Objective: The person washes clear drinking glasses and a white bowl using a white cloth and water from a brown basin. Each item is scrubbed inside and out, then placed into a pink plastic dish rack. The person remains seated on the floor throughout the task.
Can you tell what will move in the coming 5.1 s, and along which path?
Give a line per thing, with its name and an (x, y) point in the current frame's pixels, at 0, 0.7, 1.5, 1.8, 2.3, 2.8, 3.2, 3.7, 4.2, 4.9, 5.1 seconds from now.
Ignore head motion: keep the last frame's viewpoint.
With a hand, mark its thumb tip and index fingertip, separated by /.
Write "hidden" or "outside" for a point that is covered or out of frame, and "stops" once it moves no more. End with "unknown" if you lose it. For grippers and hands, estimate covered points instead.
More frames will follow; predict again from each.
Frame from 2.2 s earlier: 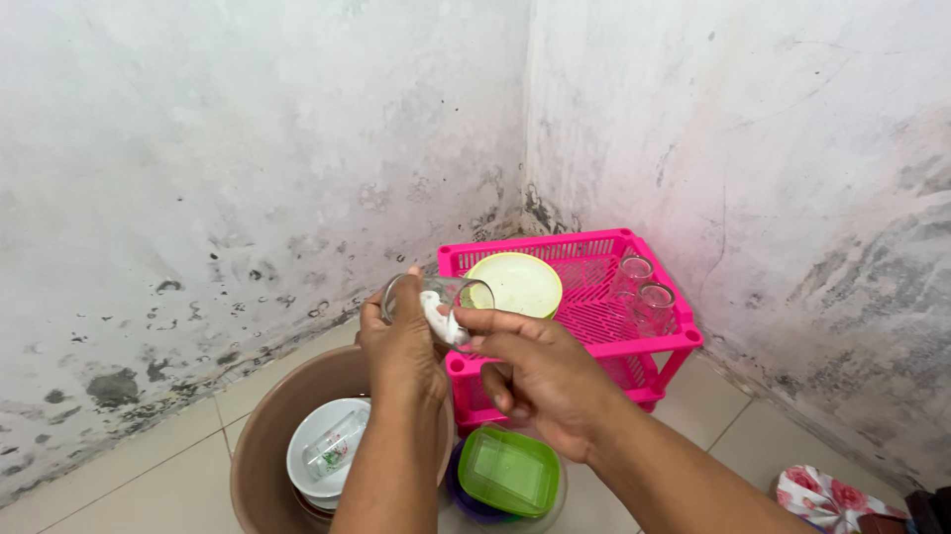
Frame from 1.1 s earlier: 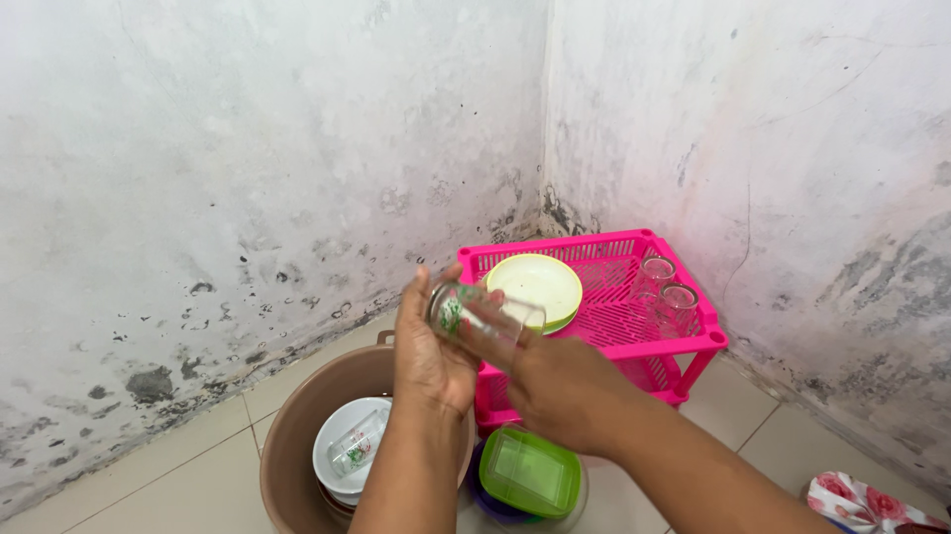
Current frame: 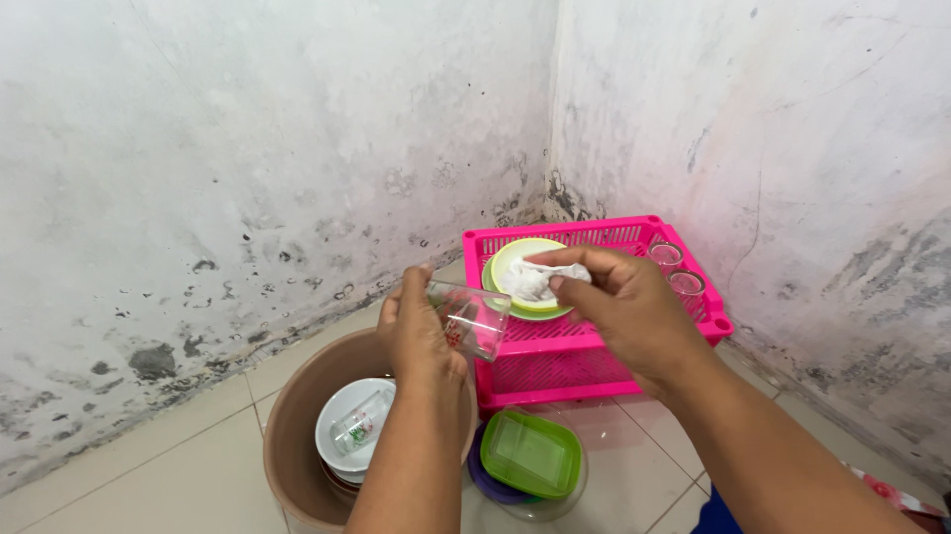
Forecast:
clear drinking glass with floral print: (467, 317) (508, 339) (496, 328) (470, 319) (458, 306) (463, 286) (477, 297) (481, 256) (516, 272) (532, 270) (514, 272)
small white cloth: (541, 280) (512, 290) (498, 293) (466, 311) (481, 280) (481, 325) (483, 268) (506, 290) (575, 238) (568, 259) (547, 260)
left hand: (424, 266)/(422, 282) (464, 253)/(479, 272) (454, 249)/(474, 265) (433, 252)/(451, 263) (392, 255)/(422, 260) (398, 210)/(441, 225) (444, 241)/(466, 257) (516, 240)/(503, 240) (516, 313)/(505, 242) (558, 316)/(513, 242) (485, 224)/(485, 245)
right hand: (553, 283)/(531, 262) (525, 308)/(496, 278) (515, 302)/(489, 274) (499, 324)/(462, 300) (521, 323)/(475, 271) (488, 312)/(491, 321) (495, 292)/(462, 264) (512, 262)/(509, 259) (582, 241)/(574, 204) (583, 240)/(554, 224) (556, 256)/(539, 221)

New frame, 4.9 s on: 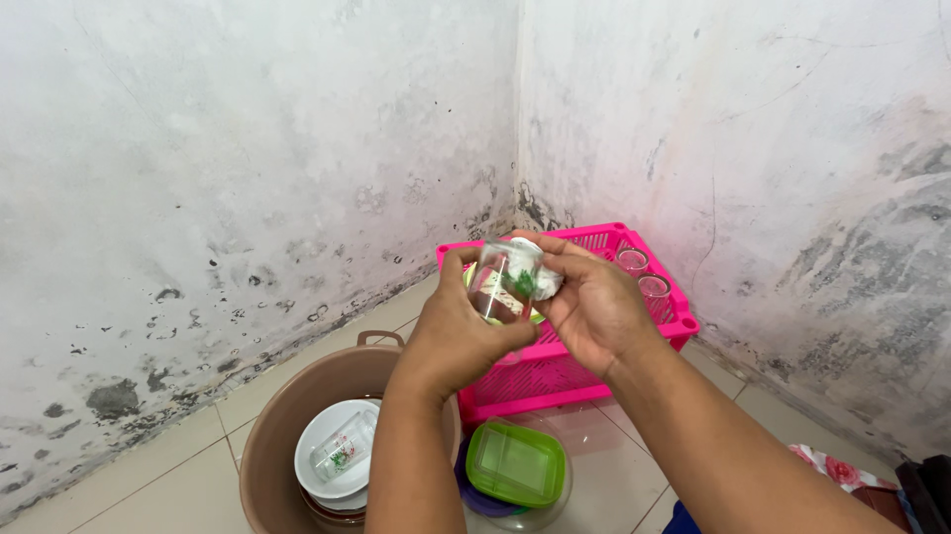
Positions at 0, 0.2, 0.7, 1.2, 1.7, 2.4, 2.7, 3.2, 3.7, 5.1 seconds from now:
clear drinking glass with floral print: (504, 283) (486, 287) (512, 282) (480, 269) (467, 271) (453, 280) (501, 291) (493, 291) (474, 284) (498, 286)
small white cloth: (538, 271) (517, 273) (533, 230) (506, 272) (500, 295) (476, 279) (527, 255) (503, 249) (484, 276) (525, 262)
left hand: (530, 327)/(484, 257) (456, 241)/(457, 261) (480, 242)/(503, 252) (438, 236)/(470, 231) (422, 242)/(450, 238) (406, 248)/(441, 246) (465, 249)/(496, 256) (474, 243)/(492, 259) (443, 244)/(476, 258) (473, 252)/(504, 263)
right hand: (551, 253)/(522, 239) (525, 269)/(508, 236) (546, 262)/(533, 208) (525, 304)/(492, 272) (520, 303)/(493, 273) (504, 319)/(461, 289) (547, 280)/(515, 237) (534, 286)/(494, 255) (521, 315)/(480, 289) (536, 287)/(514, 239)

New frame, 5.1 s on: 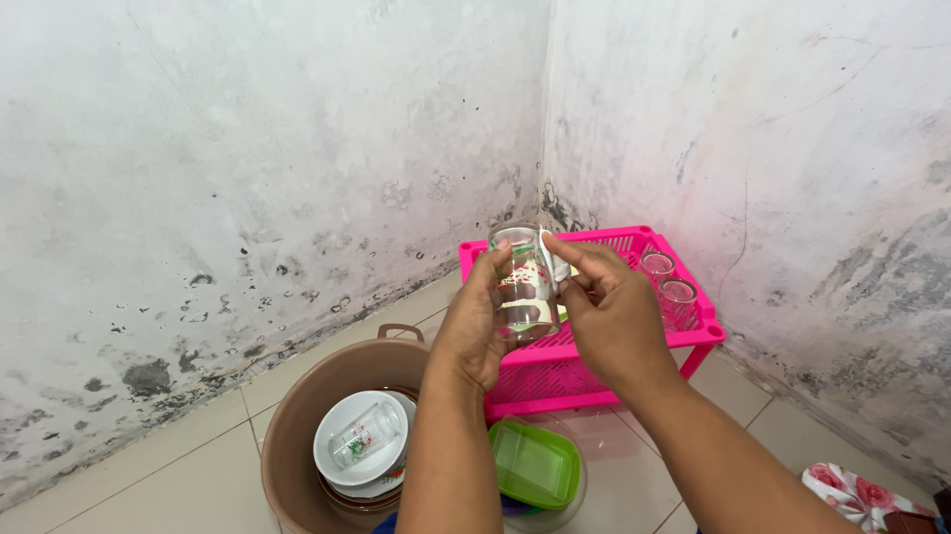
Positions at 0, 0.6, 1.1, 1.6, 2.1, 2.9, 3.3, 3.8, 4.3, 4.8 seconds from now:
clear drinking glass with floral print: (523, 283) (530, 295) (515, 286) (531, 300) (533, 292) (548, 298) (523, 286) (539, 294) (537, 289) (544, 291)
small white cloth: (553, 260) (567, 252) (557, 269) (576, 286) (571, 274) (584, 267) (566, 275) (589, 276) (572, 267) (574, 254)
left hand: (499, 248)/(529, 260) (565, 302)/(532, 266) (544, 308)/(508, 253) (546, 341)/(536, 274) (561, 320)/(534, 263) (571, 334)/(553, 266) (548, 312)/(517, 251) (556, 325)/(539, 263) (564, 317)/(535, 257) (563, 324)/(538, 266)
right hand: (563, 285)/(543, 236) (581, 279)/(571, 233) (581, 284)/(545, 253) (592, 286)/(561, 273) (580, 278)/(566, 264) (586, 281)/(567, 242) (577, 287)/(556, 262) (594, 286)/(573, 273) (585, 270)/(563, 244) (581, 264)/(570, 236)

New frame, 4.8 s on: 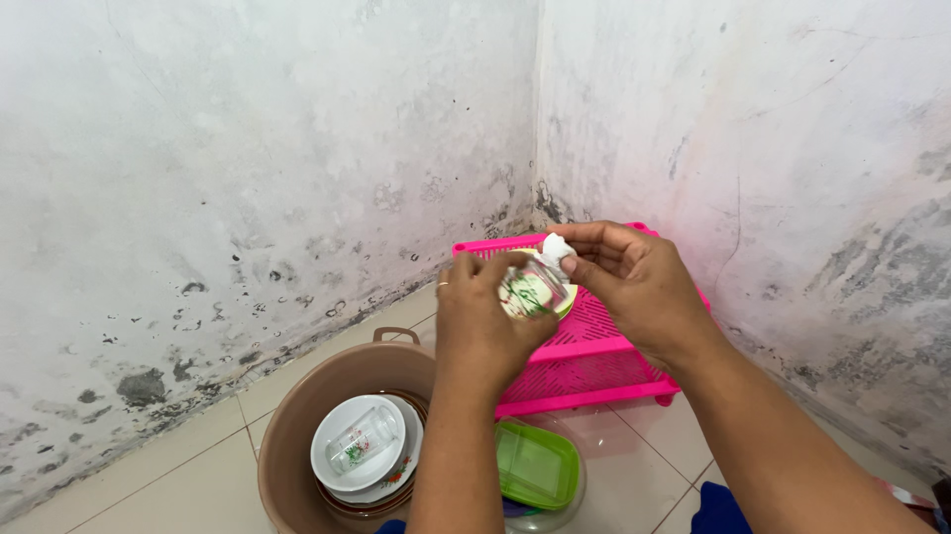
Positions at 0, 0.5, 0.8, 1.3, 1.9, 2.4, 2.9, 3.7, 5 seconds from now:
clear drinking glass with floral print: (529, 291) (529, 291) (508, 285) (518, 288) (522, 289) (472, 277) (453, 272) (486, 285) (519, 288)
small white cloth: (557, 252) (563, 256) (546, 260) (551, 255) (573, 240) (490, 289) (490, 297) (511, 280) (552, 247)
left hand: (548, 323)/(522, 265) (562, 317)/(530, 256) (538, 309)/(505, 249) (548, 309)/(515, 252) (540, 262)/(519, 244) (431, 238)/(470, 251) (421, 237)/(449, 246) (466, 244)/(483, 250) (513, 254)/(530, 255)
right hand: (564, 262)/(552, 234) (572, 249)/(560, 235) (557, 265)/(543, 244) (559, 262)/(545, 238) (576, 242)/(572, 211) (503, 311)/(482, 284) (502, 315)/(481, 289) (510, 294)/(501, 266) (550, 255)/(545, 230)

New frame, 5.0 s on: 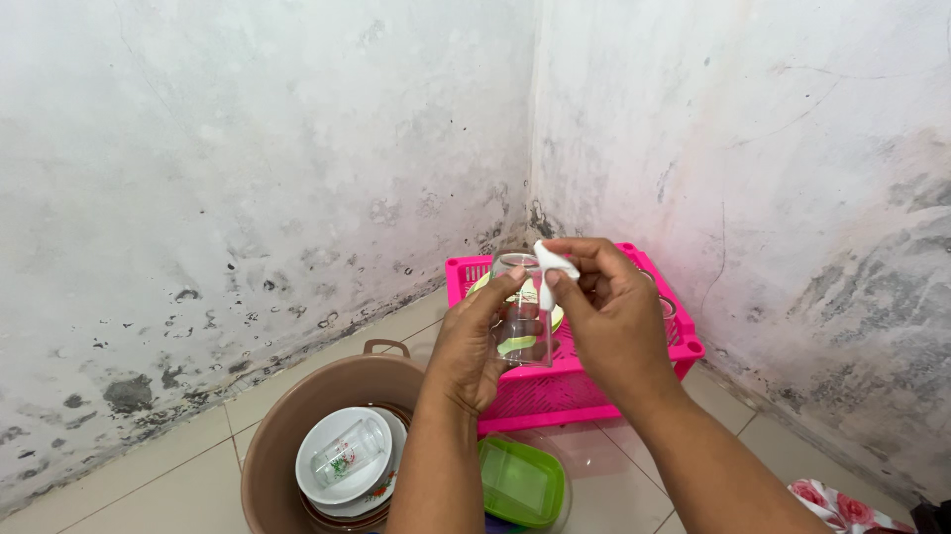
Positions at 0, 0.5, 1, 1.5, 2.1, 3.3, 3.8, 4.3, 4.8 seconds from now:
clear drinking glass with floral print: (520, 309) (458, 294) (531, 312) (466, 308) (500, 324) (448, 302) (442, 300) (448, 302) (491, 270)
small white cloth: (553, 270) (509, 324) (554, 274) (500, 295) (518, 276) (492, 319) (444, 352) (428, 306) (445, 250)
left hand: (514, 275)/(531, 276) (430, 261)/(454, 265) (511, 277)/(538, 282) (439, 268)/(464, 277) (473, 277)/(500, 284) (407, 265)/(439, 274) (387, 273)/(434, 278) (394, 270)/(448, 278) (431, 261)/(476, 247)
right hand: (550, 277)/(546, 253) (513, 332)/(503, 302) (551, 279)/(543, 253) (508, 310)/(495, 285) (515, 281)/(510, 252) (498, 318)/(489, 303) (456, 352)/(436, 328) (466, 367)/(441, 334) (494, 321)/(464, 281)

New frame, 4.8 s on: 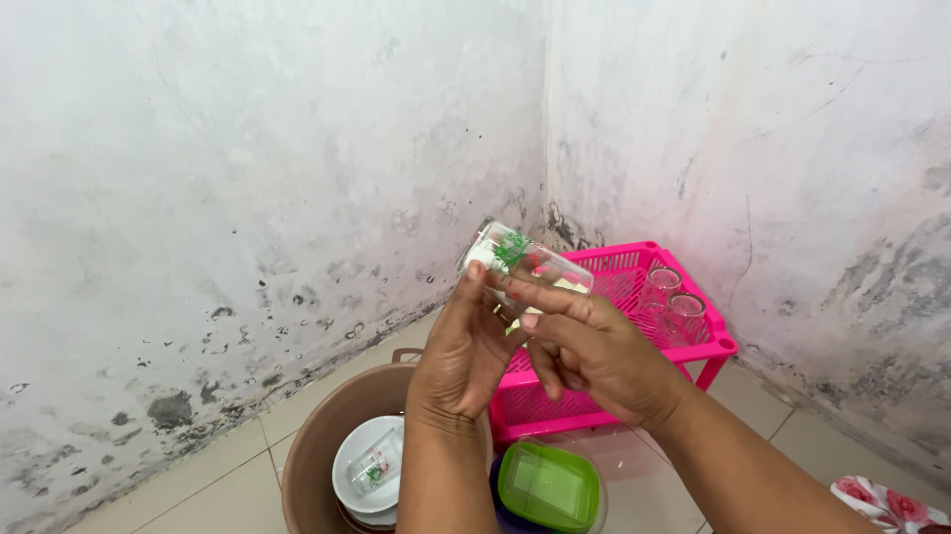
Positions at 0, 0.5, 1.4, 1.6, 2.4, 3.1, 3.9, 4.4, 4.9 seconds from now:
clear drinking glass with floral print: (528, 274) (503, 342) (480, 331) (481, 335) (482, 337) (488, 337) (484, 340) (484, 343) (472, 338)
small white cloth: (481, 257) (467, 316) (458, 336) (457, 341) (444, 335) (454, 330) (519, 317) (523, 325) (504, 325)
left hand: (471, 268)/(510, 252) (470, 282)/(480, 279) (427, 277)/(436, 277) (423, 278)/(446, 279) (442, 268)/(453, 261) (445, 271)/(454, 256) (434, 267)/(439, 261) (441, 270)/(448, 263) (431, 272)/(435, 270)
right hand: (534, 324)/(500, 287) (503, 418)/(483, 343) (498, 411)/(458, 356) (488, 411)/(457, 354) (481, 407)/(450, 345) (506, 396)/(460, 326) (522, 333)/(508, 306) (523, 323)/(511, 308) (505, 343)/(490, 304)

